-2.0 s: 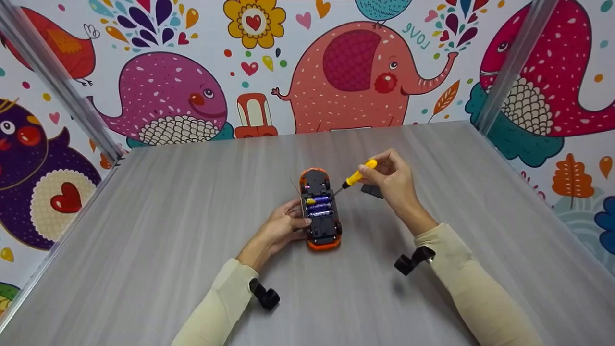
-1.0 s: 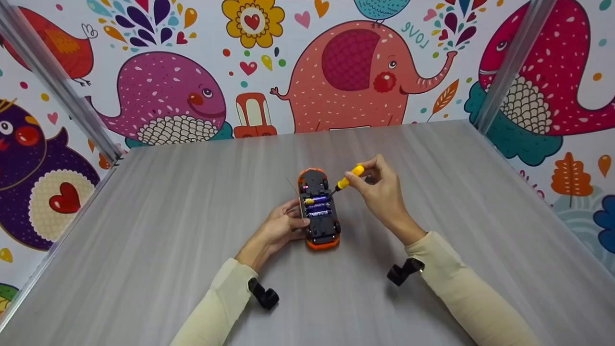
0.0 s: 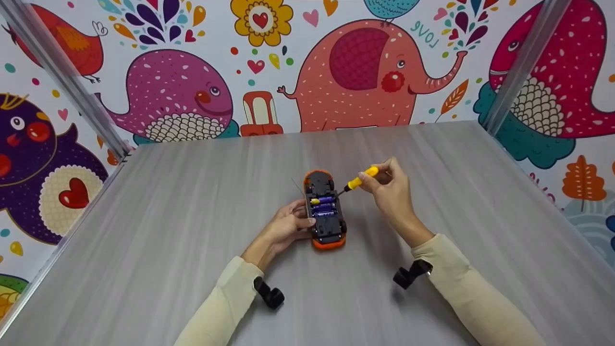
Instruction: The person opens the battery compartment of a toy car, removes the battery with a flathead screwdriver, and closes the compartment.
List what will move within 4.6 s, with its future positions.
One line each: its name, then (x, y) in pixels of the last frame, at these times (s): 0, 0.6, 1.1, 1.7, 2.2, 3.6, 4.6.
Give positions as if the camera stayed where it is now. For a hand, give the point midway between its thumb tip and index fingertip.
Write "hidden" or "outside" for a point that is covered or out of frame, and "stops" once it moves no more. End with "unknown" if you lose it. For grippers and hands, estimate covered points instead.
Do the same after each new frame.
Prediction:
purple AA battery with yellow end: (323, 200) (326, 204) (325, 213) (324, 203) stops

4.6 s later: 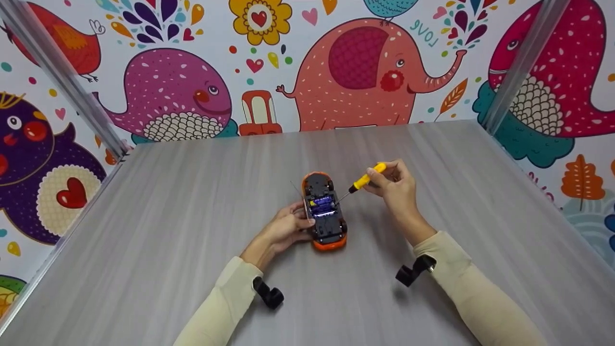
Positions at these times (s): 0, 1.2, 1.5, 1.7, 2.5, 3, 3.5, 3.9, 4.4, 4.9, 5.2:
yellow flathead screwdriver: (361, 182) (364, 180) (359, 185) (359, 185) (357, 186) (353, 188) (348, 191) (357, 187) (363, 186) (368, 182) (366, 181)
right hand: (371, 174) (372, 170) (366, 175) (365, 175) (362, 177) (356, 183) (350, 188) (362, 179) (373, 176) (380, 171) (377, 170)

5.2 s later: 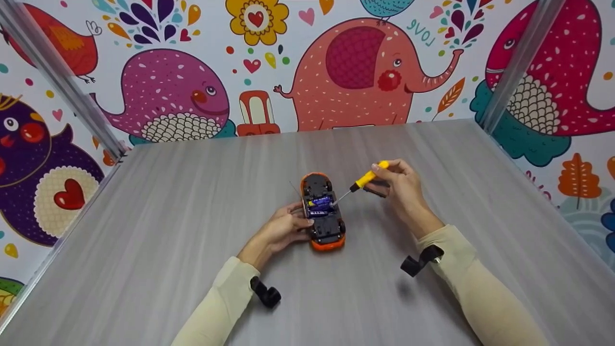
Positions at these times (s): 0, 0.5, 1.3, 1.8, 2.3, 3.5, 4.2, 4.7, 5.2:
yellow flathead screwdriver: (363, 181) (341, 189) (361, 171) (380, 160) (406, 158) (432, 169) (427, 172) stops
right hand: (374, 170) (349, 182) (374, 164) (396, 154) (423, 152) (447, 167) (441, 178) (440, 180) (420, 169)

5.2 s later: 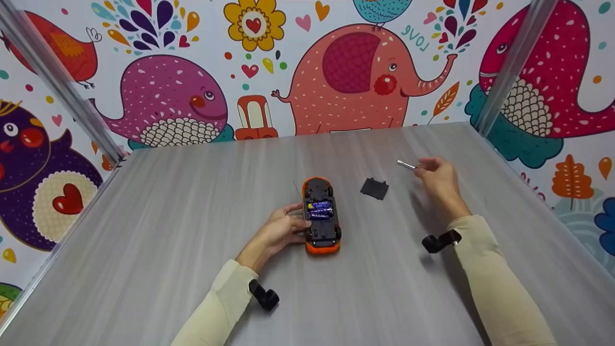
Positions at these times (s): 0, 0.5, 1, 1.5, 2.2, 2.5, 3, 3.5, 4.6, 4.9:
orange toy car: (321, 216) (322, 219) (325, 222) (325, 224) (331, 201) (331, 196) (325, 197) (322, 203) (322, 211) (323, 211)
purple AA battery: (321, 215) (321, 217) (324, 220) (323, 223) (326, 199) (325, 194) (319, 195) (316, 201) (316, 208) (317, 208)
purple AA battery with yellow end: (320, 205) (324, 206) (329, 210) (331, 213) (337, 194) (336, 188) (331, 190) (329, 197) (328, 205) (328, 206)
left hand: (308, 218) (309, 218) (312, 219) (313, 220) (305, 204) (300, 201) (296, 202) (296, 208) stops
right hand: (416, 171) (367, 181) (349, 190) (349, 194) (362, 181) (364, 180) (360, 187) (357, 196) (355, 204) (356, 198)

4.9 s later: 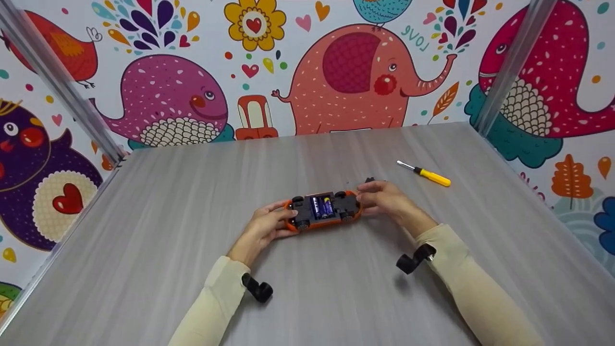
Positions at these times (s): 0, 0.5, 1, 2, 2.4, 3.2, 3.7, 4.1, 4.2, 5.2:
purple AA battery: (317, 208) (317, 208) (317, 208) (314, 208) (316, 209) (318, 193) (338, 180) (359, 176) (370, 172) (409, 174)
right hand: (357, 198) (344, 190) (325, 194) (311, 206) (313, 207) (317, 187) (338, 174) (359, 171) (369, 166) (408, 169)

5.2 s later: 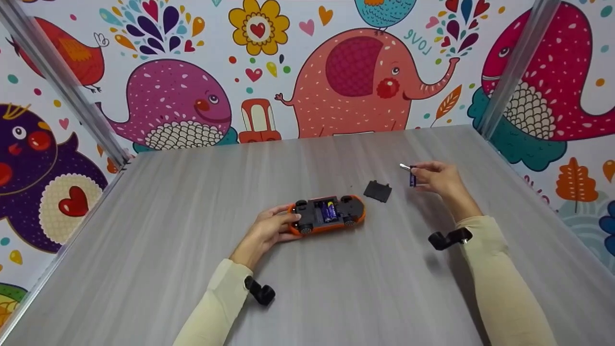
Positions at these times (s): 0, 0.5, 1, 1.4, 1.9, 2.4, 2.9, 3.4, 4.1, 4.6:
purple AA battery: (412, 177) (414, 186) (412, 195) (412, 196) (398, 194) stops
right hand: (411, 173) (411, 183) (410, 188) (409, 191) (409, 188) (387, 177) (363, 184) (345, 197) (333, 211) (328, 218)

